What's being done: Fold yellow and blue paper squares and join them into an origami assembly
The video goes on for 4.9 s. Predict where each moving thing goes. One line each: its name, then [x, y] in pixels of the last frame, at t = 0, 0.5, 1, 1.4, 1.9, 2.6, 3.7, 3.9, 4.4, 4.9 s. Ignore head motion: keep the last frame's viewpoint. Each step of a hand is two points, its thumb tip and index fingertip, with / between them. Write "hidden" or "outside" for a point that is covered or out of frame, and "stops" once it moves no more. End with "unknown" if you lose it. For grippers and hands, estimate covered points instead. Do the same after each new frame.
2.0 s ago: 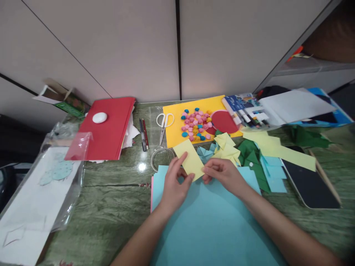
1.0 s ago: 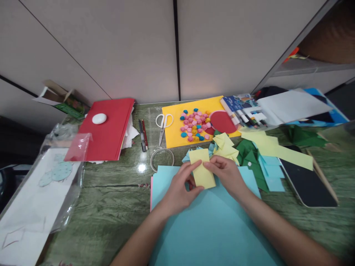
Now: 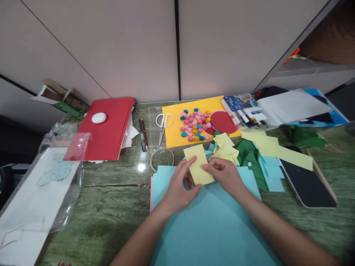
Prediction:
folded yellow paper square: [199, 165] [194, 162] [199, 170] [201, 173] [203, 176] [203, 177] [198, 166] [198, 167] [199, 174] [196, 175]
left hand: [201, 185]/[195, 158] [199, 180]/[191, 155] [198, 185]/[200, 162] [199, 188]/[203, 164] [201, 191]/[206, 167] [201, 192]/[208, 168] [187, 169]/[183, 151] [190, 171]/[189, 158] [195, 183]/[194, 166] [195, 177]/[193, 165]
right hand: [202, 166]/[212, 173] [199, 169]/[206, 175] [203, 165]/[207, 170] [208, 161]/[211, 164] [211, 158]/[213, 162] [213, 158]/[215, 164] [202, 168]/[209, 175] [202, 169]/[207, 175] [203, 172]/[206, 179] [201, 176]/[201, 182]

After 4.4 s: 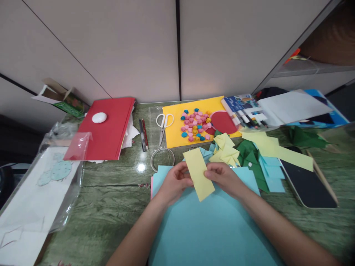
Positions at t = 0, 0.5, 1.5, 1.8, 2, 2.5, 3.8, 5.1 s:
folded yellow paper square: [199, 174] [196, 175] [201, 171] [200, 173] [202, 177] [249, 205] hidden hidden
left hand: [195, 184]/[194, 166] [195, 177]/[193, 165] [188, 170]/[189, 164] [183, 171]/[190, 167] [185, 173]/[193, 172] [226, 209]/[217, 167] unknown
right hand: [203, 173]/[206, 179] [201, 177]/[201, 182] [211, 163]/[212, 164] [215, 166]/[211, 164] [216, 167]/[214, 167] [296, 194]/[300, 228] unknown

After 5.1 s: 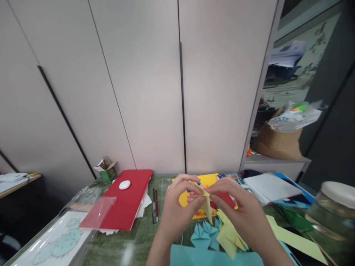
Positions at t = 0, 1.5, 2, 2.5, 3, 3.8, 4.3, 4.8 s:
folded yellow paper square: [205, 202] [203, 207] [204, 209] [197, 201] [202, 201] [203, 199] [202, 200] [199, 195]
left hand: [200, 196]/[201, 197] [205, 194]/[205, 196] [206, 193]/[203, 196] [201, 190]/[196, 189] [209, 206]/[205, 193] [207, 204]/[205, 195] [204, 197]/[202, 190] [201, 191]/[197, 184]
right hand: [211, 195]/[207, 196] [213, 196]/[209, 199] [215, 196]/[210, 195] [213, 196]/[209, 199] [213, 197]/[208, 198] [214, 204]/[212, 204] [211, 191]/[209, 195] [203, 195]/[206, 194]

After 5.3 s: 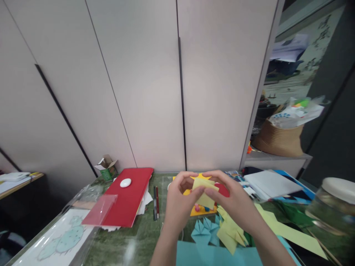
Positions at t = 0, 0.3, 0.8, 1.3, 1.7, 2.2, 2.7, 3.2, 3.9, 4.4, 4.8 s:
folded yellow paper square: [204, 191] [204, 187] [204, 185] [203, 181] [201, 182] [202, 182] [209, 195] [198, 183] [203, 188] [202, 170] [200, 171]
left hand: [202, 187]/[197, 178] [199, 184]/[193, 180] [196, 182]/[191, 180] [195, 180]/[191, 179] [195, 180]/[191, 176] [194, 178]/[191, 176] [200, 184]/[204, 184] [195, 179]/[189, 169] [205, 189]/[199, 174] [197, 169]/[187, 158] [194, 172]/[188, 167]
right hand: [206, 187]/[204, 179] [206, 185]/[206, 175] [206, 185]/[207, 170] [210, 179]/[213, 168] [211, 180]/[212, 171] [214, 177]/[209, 169] [209, 179]/[211, 189] [207, 181]/[210, 192] [206, 181]/[207, 187] [211, 168]/[211, 173] [206, 173]/[206, 177]

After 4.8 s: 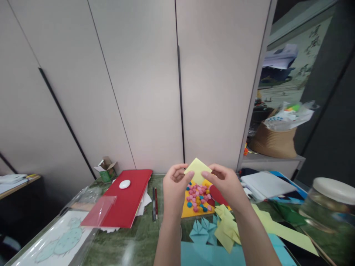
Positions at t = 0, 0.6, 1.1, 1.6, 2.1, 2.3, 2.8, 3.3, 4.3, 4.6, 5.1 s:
folded yellow paper square: [198, 171] [198, 171] [198, 166] [197, 173] [197, 176] [199, 175] [206, 176] [208, 176] [197, 169] [195, 167] [199, 168]
left hand: [192, 172]/[186, 168] [189, 171]/[186, 169] [202, 174]/[197, 168] [202, 178]/[201, 175] [201, 181]/[199, 175] [201, 179]/[198, 171] [206, 183]/[202, 173] [205, 184]/[205, 177] [193, 172]/[188, 169] [191, 170]/[186, 167] [193, 170]/[188, 165]
right hand: [203, 172]/[203, 177] [206, 172]/[207, 180] [205, 171]/[205, 173] [201, 181]/[202, 185] [205, 179]/[209, 184] [206, 177]/[208, 182] [205, 177]/[206, 180] [211, 169]/[212, 173] [208, 168]/[205, 160] [210, 168]/[205, 164] [206, 170]/[208, 174]

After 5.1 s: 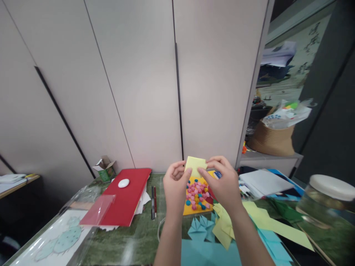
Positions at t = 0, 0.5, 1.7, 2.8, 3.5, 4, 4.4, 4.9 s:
folded yellow paper square: [196, 166] [196, 167] [200, 185] [205, 177] stops
left hand: [190, 168]/[185, 164] [190, 168]/[187, 164] [196, 172]/[196, 171] [198, 173]/[193, 168] [197, 173]/[193, 169] stops
right hand: [203, 168]/[205, 171] [198, 170]/[204, 178] [209, 190]/[207, 194] [201, 173]/[203, 177] [200, 171]/[209, 179] [200, 171]/[208, 179] [204, 168]/[209, 178] [212, 165]/[216, 180]

